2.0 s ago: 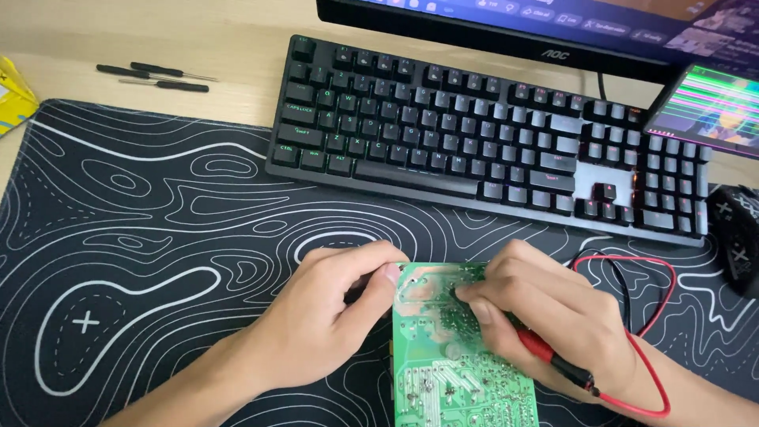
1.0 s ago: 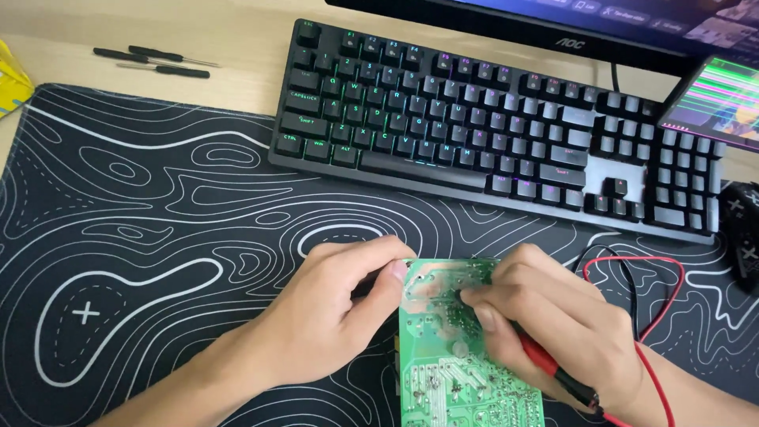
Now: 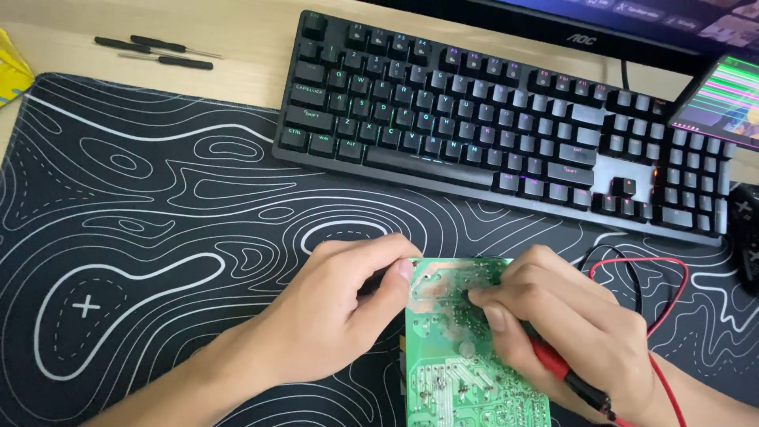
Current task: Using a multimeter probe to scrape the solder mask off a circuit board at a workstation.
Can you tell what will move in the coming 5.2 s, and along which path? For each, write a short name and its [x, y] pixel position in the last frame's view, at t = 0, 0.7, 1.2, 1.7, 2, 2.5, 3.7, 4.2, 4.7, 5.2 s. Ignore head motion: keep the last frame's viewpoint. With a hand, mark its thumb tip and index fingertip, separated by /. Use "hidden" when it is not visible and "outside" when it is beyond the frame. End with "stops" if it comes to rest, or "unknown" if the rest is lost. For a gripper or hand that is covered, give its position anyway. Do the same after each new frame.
red and black multimeter probes: [548, 356] [547, 359] [567, 327] [567, 298] [567, 298] [569, 305] [572, 307] [574, 299] [574, 300] [572, 313]
right hand: [491, 311]/[480, 309] [489, 313]/[481, 309] [503, 305]/[479, 298] [504, 275]/[479, 279] [504, 275]/[482, 277] [506, 287]/[480, 289] [512, 286]/[483, 292] [513, 274]/[486, 280] [512, 279]/[483, 282] [509, 293]/[479, 297]

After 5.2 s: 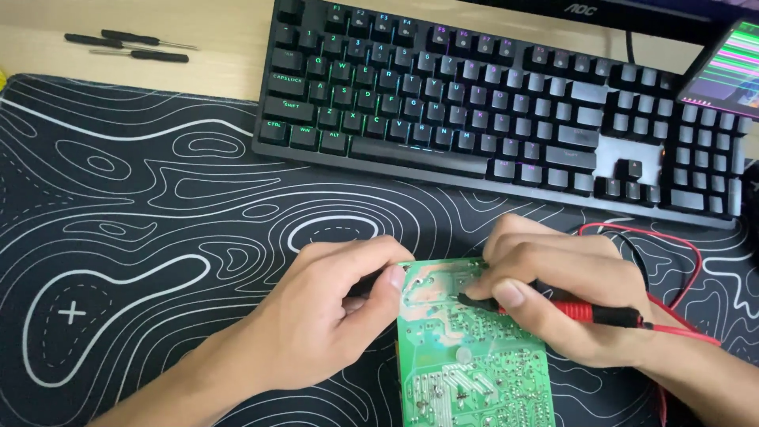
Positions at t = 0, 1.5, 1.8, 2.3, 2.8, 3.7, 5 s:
right hand: [499, 290]/[470, 294] [492, 294]/[463, 294] [489, 301]/[462, 296] [490, 299]/[462, 294] [487, 300]/[462, 299] [486, 309]/[461, 298] [482, 311]/[461, 298]

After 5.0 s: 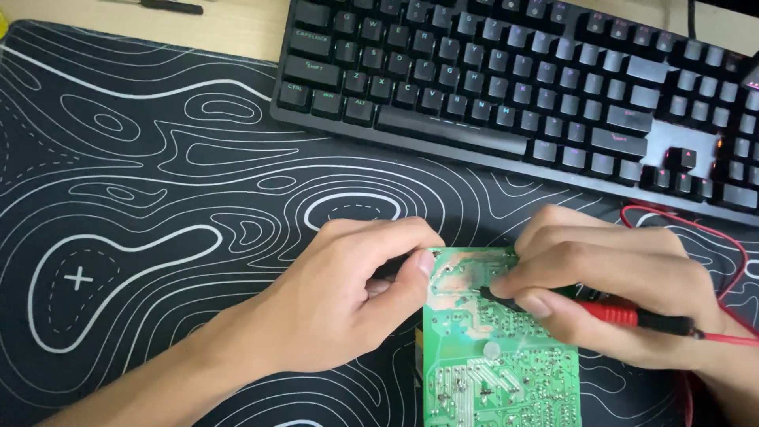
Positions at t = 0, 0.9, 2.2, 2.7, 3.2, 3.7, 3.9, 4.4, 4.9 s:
red and black multimeter probes: [605, 312] [612, 307] [622, 301] [623, 282] [633, 277] [649, 266] [631, 270] stops
right hand: [519, 304]/[493, 288] [526, 295]/[496, 285] [538, 283]/[510, 281] [539, 260]/[513, 263] [548, 257]/[522, 258] [562, 249]/[532, 256] [548, 257]/[517, 260] [553, 255]/[523, 261] [552, 253]/[524, 263]

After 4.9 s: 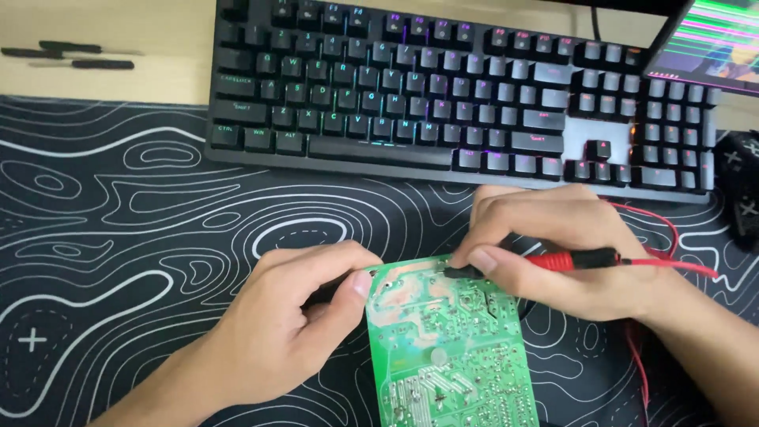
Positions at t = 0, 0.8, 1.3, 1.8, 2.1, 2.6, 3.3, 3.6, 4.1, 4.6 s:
red and black multimeter probes: [548, 262] [537, 269] [552, 259] [546, 270] [548, 266] [540, 272] [568, 325] [563, 331] [563, 334] [554, 342]
right hand: [475, 256]/[457, 268] [466, 266]/[445, 268] [477, 254]/[464, 270] [472, 260]/[457, 273] [476, 259]/[460, 274] [472, 264]/[451, 270] [487, 316]/[469, 304] [476, 311]/[466, 317] [474, 306]/[471, 320] [467, 308]/[460, 312]

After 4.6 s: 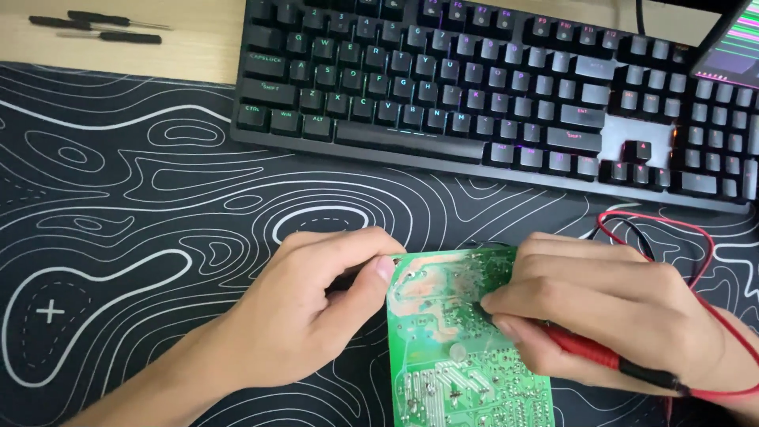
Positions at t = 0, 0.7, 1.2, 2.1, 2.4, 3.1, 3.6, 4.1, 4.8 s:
red and black multimeter probes: [586, 348] [582, 361] [583, 368] [587, 376] [583, 366] [586, 370] [591, 371] [583, 368] [588, 362]
right hand: [493, 306]/[485, 309] [523, 305]/[492, 345] [523, 313]/[490, 344] [530, 323]/[499, 353] [521, 314]/[494, 348] [526, 319]/[491, 344] [535, 326]/[498, 355] [526, 321]/[494, 350] [513, 319]/[491, 335]

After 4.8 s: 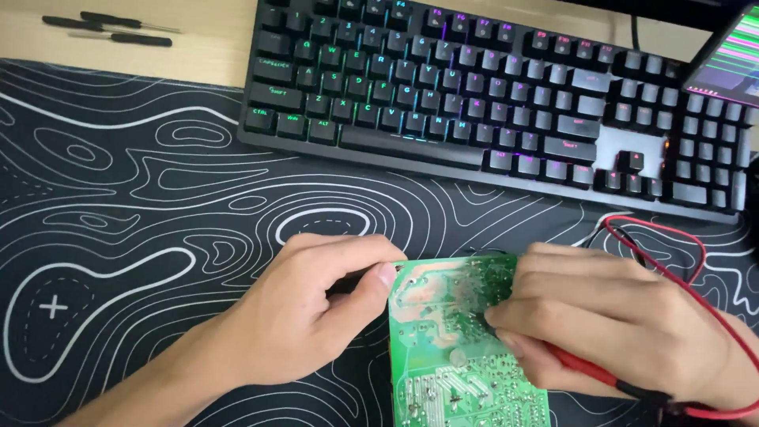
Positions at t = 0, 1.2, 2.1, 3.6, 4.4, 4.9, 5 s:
red and black multimeter probes: [582, 365] [563, 367] [558, 365] [558, 366] [559, 358] stops
right hand: [511, 323]/[489, 339] [509, 323]/[479, 358] [505, 322]/[471, 349] [495, 323]/[469, 340] [479, 306]/[467, 330] [485, 322]/[464, 346] [484, 313]/[475, 332]

